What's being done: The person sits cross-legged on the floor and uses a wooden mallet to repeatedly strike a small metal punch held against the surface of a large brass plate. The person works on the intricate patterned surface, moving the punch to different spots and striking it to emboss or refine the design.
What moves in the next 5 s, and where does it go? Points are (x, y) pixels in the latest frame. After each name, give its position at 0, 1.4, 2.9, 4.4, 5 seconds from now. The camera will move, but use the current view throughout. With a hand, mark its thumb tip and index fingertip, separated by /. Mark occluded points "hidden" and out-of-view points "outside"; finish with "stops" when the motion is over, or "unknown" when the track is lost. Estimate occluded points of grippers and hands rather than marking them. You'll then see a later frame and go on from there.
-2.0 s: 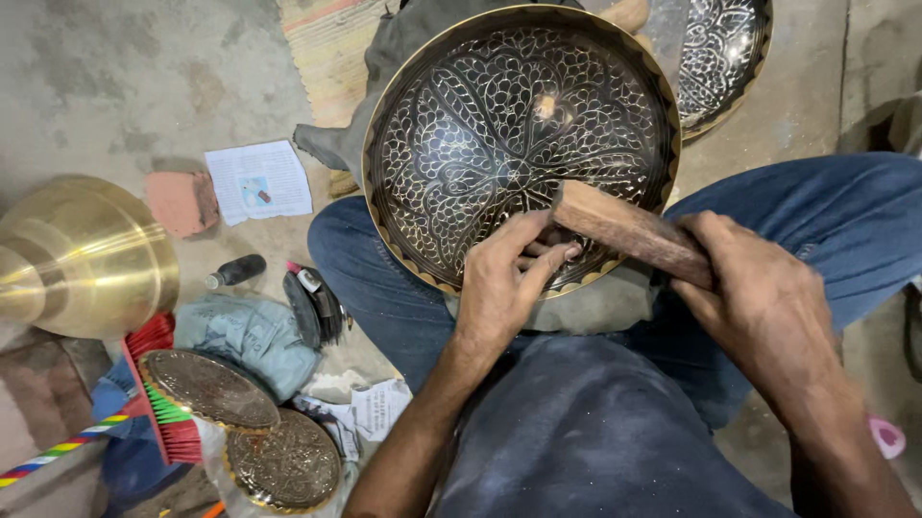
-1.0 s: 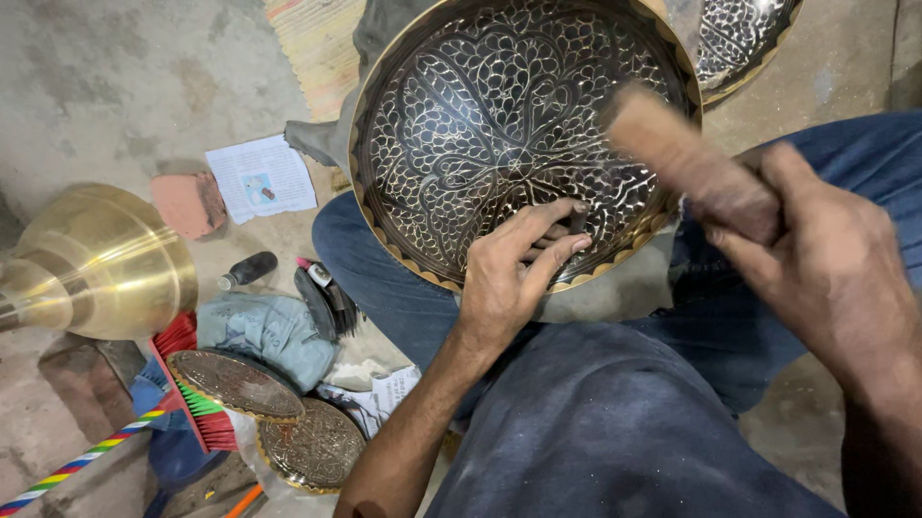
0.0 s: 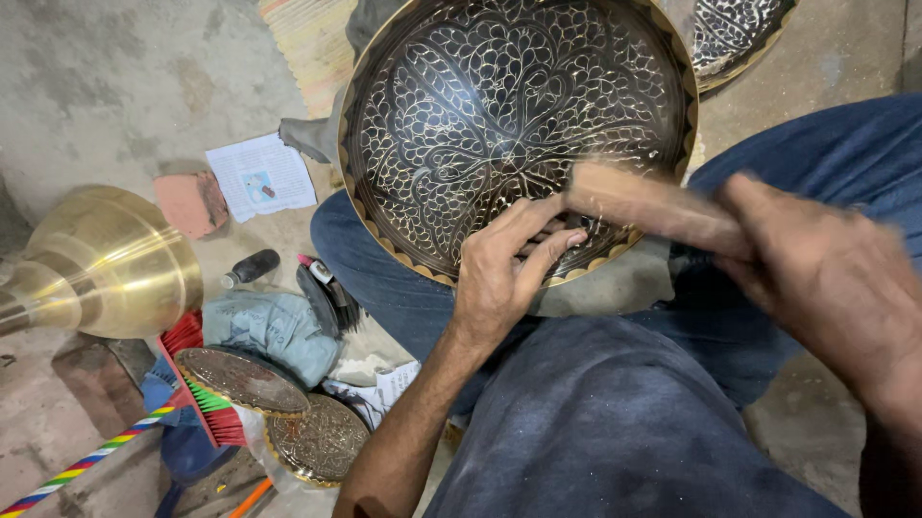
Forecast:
wooden mallet: (663, 210) (682, 210) (671, 220) (671, 224) (718, 188)
small metal punch: (571, 216) (580, 220) (570, 226) (575, 227) (483, 252)
left hand: (577, 238)/(570, 196) (577, 247)/(575, 206) (573, 252)/(568, 210) (575, 254)/(573, 211) (508, 267)/(491, 227)
right hand: (724, 254)/(747, 227) (726, 264)/(752, 230) (717, 272)/(732, 228) (723, 267)/(745, 242) (693, 241)/(738, 233)

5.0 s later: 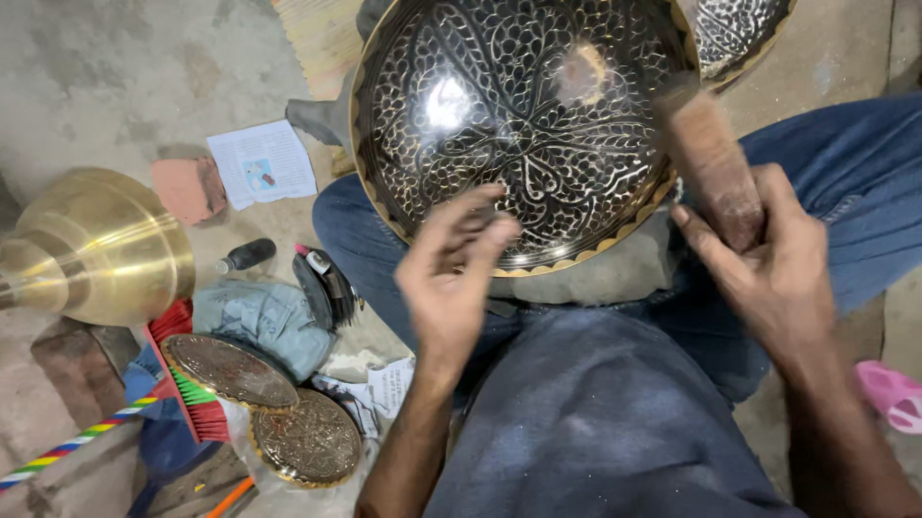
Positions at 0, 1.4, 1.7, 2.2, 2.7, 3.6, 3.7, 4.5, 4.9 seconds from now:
wooden mallet: (713, 167) (626, 154) (618, 139) (621, 139) (618, 133) (626, 168) (624, 165) (633, 163) (644, 175)
small metal punch: (483, 216) (532, 206) (535, 203) (535, 201) (535, 202) (537, 205) (533, 211) stops
left hand: (507, 232)/(492, 191) (546, 227)/(528, 194) (546, 224)/(529, 193) (548, 224)/(527, 192) (548, 226)/(528, 198) (550, 226)/(528, 197) (547, 224)/(525, 195) (550, 224)/(530, 193) (542, 224)/(525, 192)
right hand: (688, 219)/(731, 211) (700, 200)/(723, 160) (702, 177)/(704, 124) (704, 181)/(703, 117) (694, 187)/(721, 151) (711, 203)/(727, 158) (700, 191)/(703, 148) (714, 194)/(712, 141) (734, 210)/(713, 145)

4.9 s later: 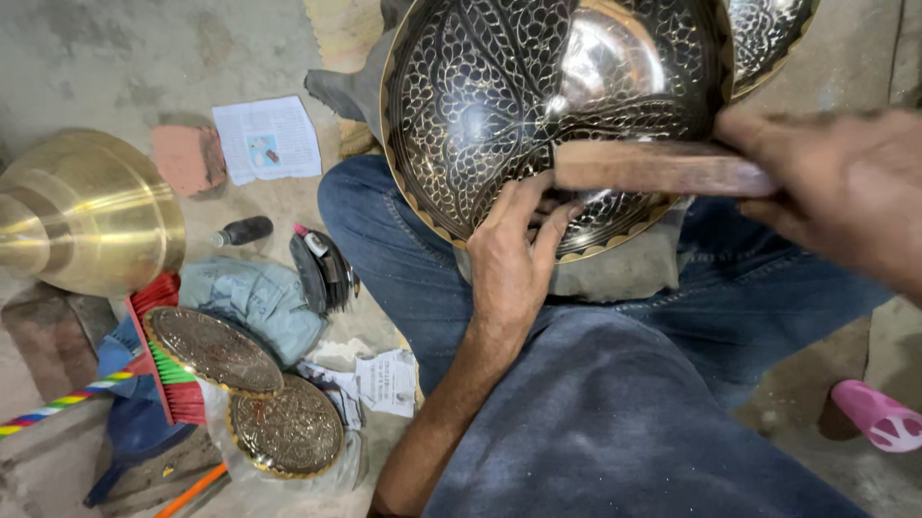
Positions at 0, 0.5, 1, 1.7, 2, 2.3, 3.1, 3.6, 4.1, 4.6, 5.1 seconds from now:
wooden mallet: (663, 168) (665, 154) (671, 132) (667, 171) (673, 140) (669, 150) (673, 178) (671, 177) (677, 170) (692, 172) (665, 193)
small metal punch: (562, 194) (565, 187) (567, 184) (568, 191) (570, 186) (571, 185) (575, 190) (573, 192) (575, 191) (516, 190) (568, 190)
left hand: (567, 204)/(552, 172) (572, 206)/(559, 173) (570, 207)/(557, 173) (571, 207)/(559, 175) (575, 208)/(559, 175) (575, 209)/(557, 178) (574, 207)/(560, 173) (574, 209)/(561, 175) (578, 210)/(562, 177) (536, 203)/(521, 170) (570, 212)/(559, 173)
right hand: (747, 206)/(732, 143) (724, 198)/(728, 159) (726, 193)/(748, 148) (741, 209)/(734, 155) (715, 193)/(727, 141) (737, 214)/(755, 165) (746, 224)/(740, 171) (743, 226)/(737, 170) (724, 214)/(738, 168) (737, 242)/(759, 199) (711, 247)/(735, 206)

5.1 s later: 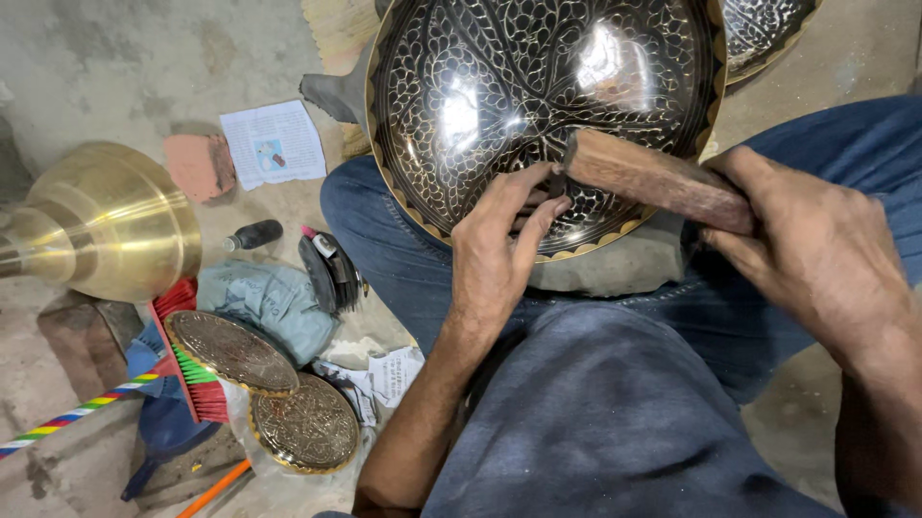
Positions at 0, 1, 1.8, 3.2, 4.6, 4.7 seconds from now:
wooden mallet: (660, 181) (652, 171) (657, 178) (673, 178) (628, 157) (638, 120)
small metal punch: (556, 183) (557, 184) (554, 186) (520, 192) (532, 181) (534, 175)
left hand: (559, 205)/(546, 165) (563, 202)/(549, 165) (560, 202)/(547, 165) (533, 203)/(523, 169) (538, 196)/(525, 160) (538, 196)/(524, 159)
right hand: (710, 236)/(734, 192) (707, 216)/(726, 163) (730, 221)/(749, 190) (718, 226)/(750, 184) (695, 191)/(707, 135) (697, 184)/(728, 141)

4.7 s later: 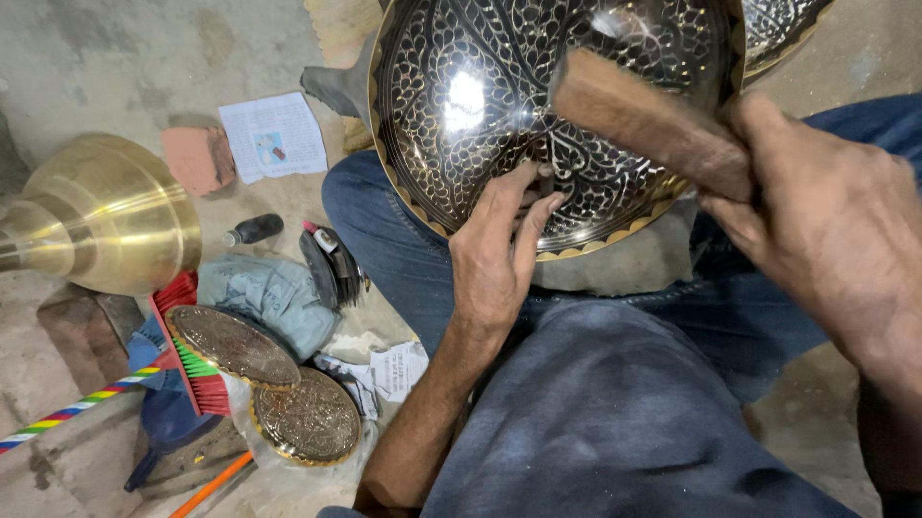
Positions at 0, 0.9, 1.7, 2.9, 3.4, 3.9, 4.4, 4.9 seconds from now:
wooden mallet: (654, 124) (650, 170) (657, 160) (683, 145) (761, 121) (751, 36) (728, 90) (741, 162)
small metal punch: (545, 180) (550, 185) (552, 182) (554, 178) (461, 183) (592, 173) (635, 178) (634, 177)
large engraved black brass plate: (556, 98) (556, 98) (556, 98) (556, 98) (553, 91) (538, 90) (547, 97) (549, 102)
left hand: (548, 202)/(534, 163) (552, 204)/(543, 162) (552, 206)/(540, 167) (553, 203)/(545, 163) (494, 190)/(476, 157) (601, 203)/(594, 155) (631, 212)/(637, 161) (629, 211)/(634, 163)
right hand: (714, 191)/(748, 147) (707, 212)/(721, 161) (714, 227)/(743, 181) (700, 235)/(742, 194) (720, 179)/(791, 142) (720, 120)/(763, 71) (715, 159)/(763, 84) (755, 231)/(798, 158)

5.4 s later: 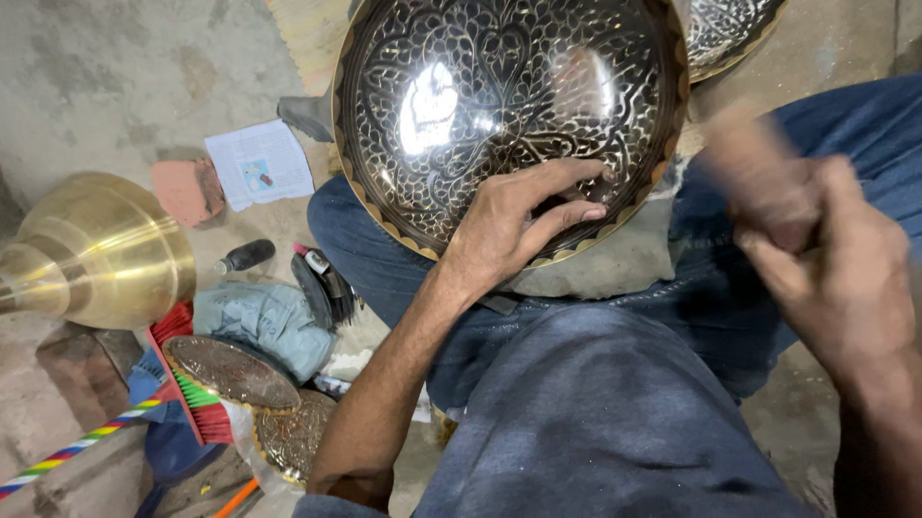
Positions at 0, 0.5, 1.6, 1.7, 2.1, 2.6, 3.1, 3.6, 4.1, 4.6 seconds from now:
wooden mallet: (759, 173) (727, 183) (760, 172) (711, 191) (753, 177) (698, 200) (764, 174) (677, 206) (677, 214) (697, 205)
right hand: (739, 226)/(786, 178) (715, 242)/(756, 197) (740, 226)/(797, 188) (733, 247)/(761, 194) (734, 232)/(785, 186) (738, 244)/(767, 204) (717, 228)/(768, 198) (707, 251)/(735, 223) (710, 271)/(734, 225) (724, 250)/(752, 210)

